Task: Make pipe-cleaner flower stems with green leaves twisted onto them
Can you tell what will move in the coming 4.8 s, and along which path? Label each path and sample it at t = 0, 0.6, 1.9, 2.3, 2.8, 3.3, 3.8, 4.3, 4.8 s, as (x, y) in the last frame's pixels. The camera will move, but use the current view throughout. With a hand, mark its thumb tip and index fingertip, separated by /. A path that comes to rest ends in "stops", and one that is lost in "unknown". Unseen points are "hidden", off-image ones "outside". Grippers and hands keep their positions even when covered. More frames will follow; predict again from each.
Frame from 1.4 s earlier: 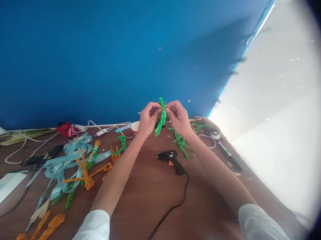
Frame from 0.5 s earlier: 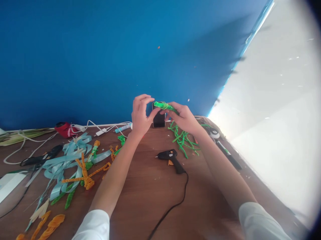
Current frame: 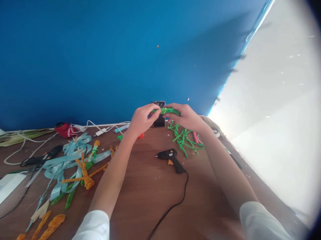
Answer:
twisted green pipe-cleaner stem: (166, 111) (164, 109) (156, 118) (160, 109) (166, 111) stops
left hand: (160, 111)/(160, 112) (153, 107)/(154, 109) (150, 113)/(150, 115) (152, 107)/(153, 108) (160, 111)/(161, 112) (160, 112)/(159, 114) (159, 111)/(159, 117) (159, 117)/(156, 121) (161, 115)/(158, 120)
right hand: (168, 115)/(163, 112) (183, 96)/(171, 104) (166, 123)/(166, 125) (163, 116)/(164, 118) (166, 113)/(165, 113) (167, 113)/(164, 111) (167, 114)/(165, 112) (166, 117)/(164, 117) (168, 116)/(165, 115)

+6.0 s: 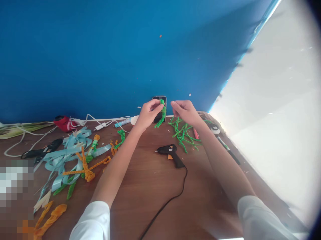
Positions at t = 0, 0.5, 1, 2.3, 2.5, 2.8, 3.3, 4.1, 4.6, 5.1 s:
twisted green pipe-cleaner stem: (164, 112) (144, 104) (149, 107) (150, 107) (123, 98) (135, 101) (160, 114) (166, 120) (163, 116) (163, 126)
left hand: (164, 105)/(164, 106) (142, 92)/(143, 94) (149, 93)/(149, 97) (151, 95)/(151, 98) (124, 81)/(133, 84) (133, 83)/(139, 87) (161, 100)/(161, 104) (167, 110)/(164, 112) (161, 108)/(160, 111) (164, 118)/(164, 120)
right hand: (173, 102)/(175, 115) (181, 101)/(182, 109) (170, 117)/(168, 118) (169, 108)/(173, 116) (173, 109)/(178, 116) (169, 119)/(168, 119) (166, 115)/(167, 119) (168, 109)/(166, 110) (168, 114)/(165, 115) (165, 128)/(165, 125)

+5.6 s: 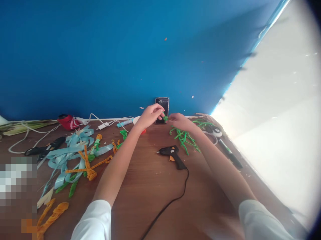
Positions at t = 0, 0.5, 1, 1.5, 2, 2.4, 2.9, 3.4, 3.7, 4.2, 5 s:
twisted green pipe-cleaner stem: (166, 119) (166, 114) (166, 114) (166, 116) (168, 113) (166, 115) (167, 114) (167, 111) (166, 111) (166, 112) (170, 108)
left hand: (163, 110)/(164, 112) (166, 108)/(165, 111) (164, 110)/(162, 111) (160, 111)/(158, 113) (168, 108)/(167, 109) (165, 111)/(163, 113) (162, 109)/(164, 110) (163, 107)/(166, 105) (164, 108)/(166, 106) (165, 104)/(162, 108) (169, 106)/(165, 109)
right hand: (166, 122)/(169, 123) (165, 117)/(166, 120) (166, 119)/(170, 120) (169, 119)/(170, 117) (169, 118)/(170, 119) (169, 120)/(170, 122) (169, 118)/(171, 120) (168, 114)/(171, 118) (167, 116)/(167, 120) (168, 117)/(168, 120) (170, 112)/(170, 111)

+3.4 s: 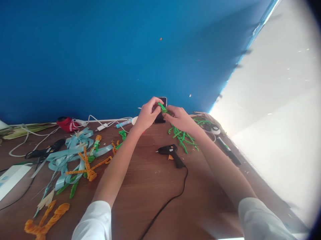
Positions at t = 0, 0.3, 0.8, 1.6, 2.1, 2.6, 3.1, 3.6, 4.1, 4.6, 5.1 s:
twisted green pipe-cleaner stem: (164, 110) (163, 111) (163, 112) (167, 108) (163, 114) (165, 115) (166, 118) (165, 120) (166, 119) (166, 118) (166, 122)
left hand: (160, 107)/(163, 105) (161, 108)/(163, 106) (161, 104)/(159, 108) (165, 106)/(162, 108) (162, 105)/(159, 108) (165, 107)/(164, 108) (167, 110)/(165, 112) (165, 110)/(164, 113) (167, 107)/(166, 110) (165, 108)/(166, 111) (165, 112)/(165, 115)
right hand: (165, 114)/(168, 117) (165, 116)/(165, 119) (165, 116)/(165, 120) (168, 111)/(168, 110) (165, 111)/(162, 109) (168, 108)/(168, 110) (168, 111)/(170, 112) (167, 109)/(168, 112) (169, 111)/(170, 112) (169, 111)/(171, 112) (169, 114)/(170, 115)

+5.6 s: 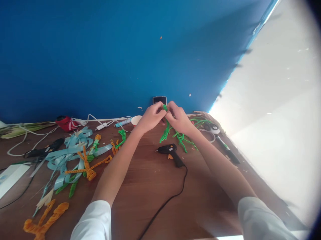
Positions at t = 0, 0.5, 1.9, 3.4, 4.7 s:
twisted green pipe-cleaner stem: (168, 123) (167, 120) (164, 121) (170, 115) (170, 116)
left hand: (165, 112)/(164, 114) (169, 110)/(168, 110) (161, 113)/(165, 112) (165, 107)/(165, 108) (166, 110)/(164, 112)
right hand: (167, 113)/(171, 113) (170, 111)/(174, 112) (167, 112)/(167, 113) (169, 106)/(169, 108) (169, 109)/(171, 112)

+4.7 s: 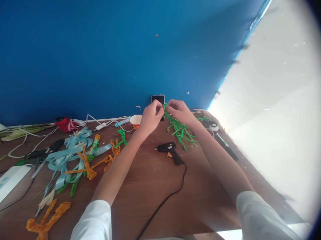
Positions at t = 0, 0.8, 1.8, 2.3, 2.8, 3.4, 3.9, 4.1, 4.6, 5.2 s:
twisted green pipe-cleaner stem: (168, 115) (166, 116) (165, 117) (158, 109) (158, 106) (162, 107) stops
left hand: (163, 109)/(162, 111) (160, 107)/(160, 112) (160, 112)/(157, 113) (153, 105)/(149, 110) (152, 102)/(150, 102) (154, 108)/(157, 107) (157, 104)/(158, 103) (156, 106)/(157, 104) (157, 106)/(159, 106) (157, 108)/(157, 109)
right hand: (167, 107)/(169, 110) (166, 109)/(169, 112) (165, 111)/(161, 111) (160, 110)/(157, 111) (159, 110)/(158, 111) (164, 109)/(164, 112) (165, 108)/(166, 111) stops

